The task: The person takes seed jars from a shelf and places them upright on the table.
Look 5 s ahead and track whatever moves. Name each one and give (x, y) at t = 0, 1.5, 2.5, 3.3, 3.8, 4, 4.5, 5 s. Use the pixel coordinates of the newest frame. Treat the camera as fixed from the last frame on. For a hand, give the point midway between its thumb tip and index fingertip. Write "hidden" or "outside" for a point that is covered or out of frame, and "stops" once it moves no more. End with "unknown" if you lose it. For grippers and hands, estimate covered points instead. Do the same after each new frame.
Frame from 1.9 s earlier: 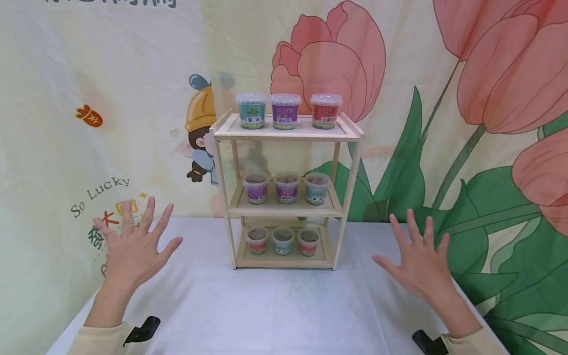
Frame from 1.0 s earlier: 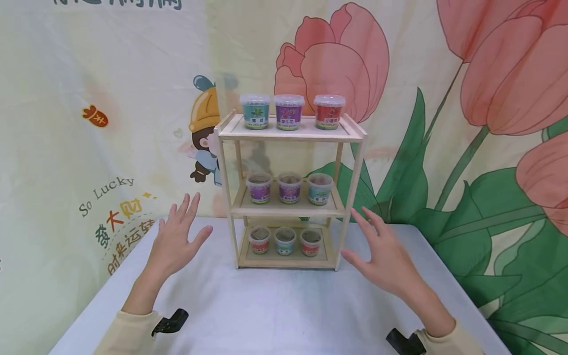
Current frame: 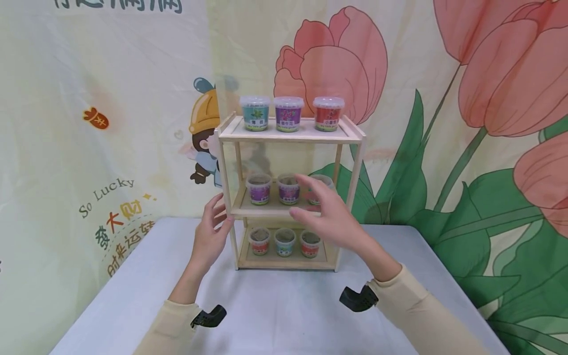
teal seed jar: (256, 113) (256, 113) (248, 114) (244, 114) (243, 113) (242, 113) (247, 114) (267, 137)
right hand: (290, 192) (256, 111) (241, 108) (239, 110) (239, 110) (237, 108) (242, 111) (265, 137)

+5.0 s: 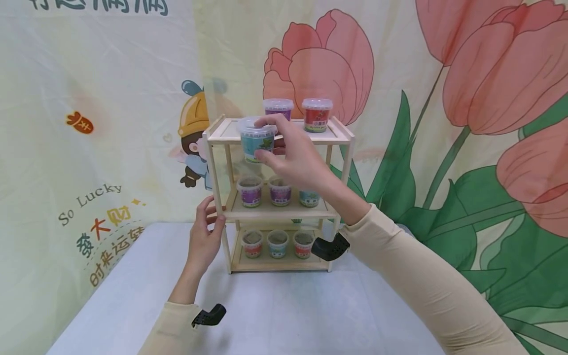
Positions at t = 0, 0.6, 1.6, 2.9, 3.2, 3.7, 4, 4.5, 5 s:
teal seed jar: (257, 139) (267, 184) (265, 230) (250, 263) (250, 264) (247, 268) (244, 272) (241, 274) (240, 276)
right hand: (254, 139) (266, 187) (262, 233) (246, 267) (246, 269) (243, 273) (240, 276) (238, 279) (236, 281)

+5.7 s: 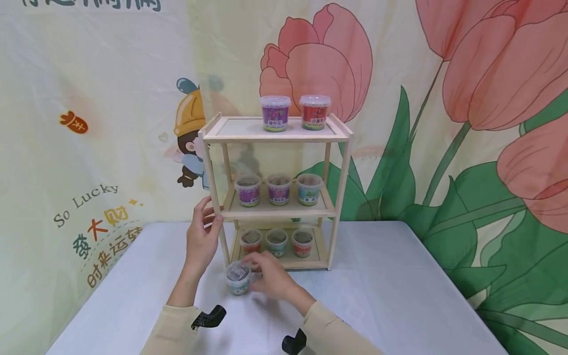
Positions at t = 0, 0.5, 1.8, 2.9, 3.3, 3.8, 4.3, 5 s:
right hand: (244, 276) (259, 209) (280, 107) (267, 112) (267, 111) (267, 114) stops

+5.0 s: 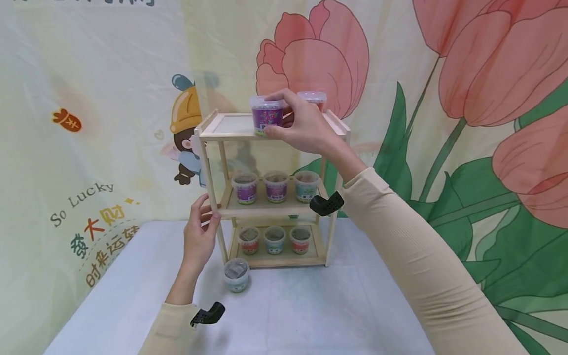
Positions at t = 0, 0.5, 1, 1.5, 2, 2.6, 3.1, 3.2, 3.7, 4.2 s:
purple seed jar: (267, 115) (271, 118) (282, 124) (282, 149) (283, 172) (279, 195) (275, 216) (274, 219) (270, 239) (269, 251)
right hand: (264, 115) (268, 119) (279, 127) (280, 150) (280, 174) (276, 199) (271, 219) (271, 223) (267, 243) (265, 256)

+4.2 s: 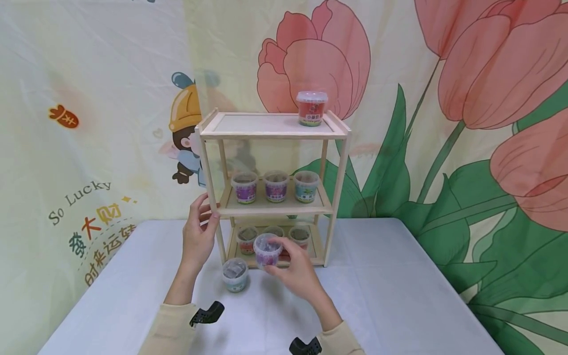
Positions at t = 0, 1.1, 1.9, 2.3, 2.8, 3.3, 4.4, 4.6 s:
purple seed jar: (268, 251) (265, 267) (265, 272) stops
right hand: (264, 256) (262, 271) (261, 276) (260, 277) (260, 277) (260, 277) (289, 224) (297, 210)

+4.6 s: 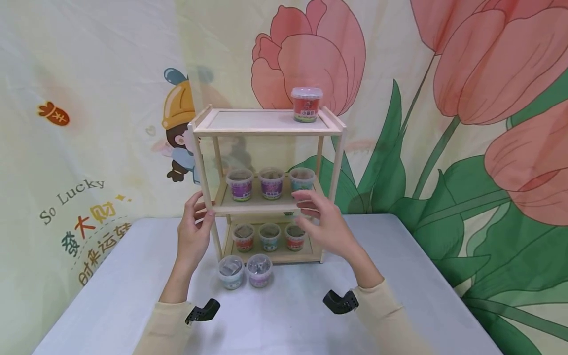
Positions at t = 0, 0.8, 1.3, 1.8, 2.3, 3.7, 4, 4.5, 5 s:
red seed jar: (306, 105) (306, 105) (306, 105) (306, 105) (303, 105) (293, 110) (292, 110) (294, 112) (298, 113)
right hand: (292, 207) (317, 113) (305, 90) (300, 99) (295, 103) (288, 105) (286, 106) (289, 108) (295, 112)

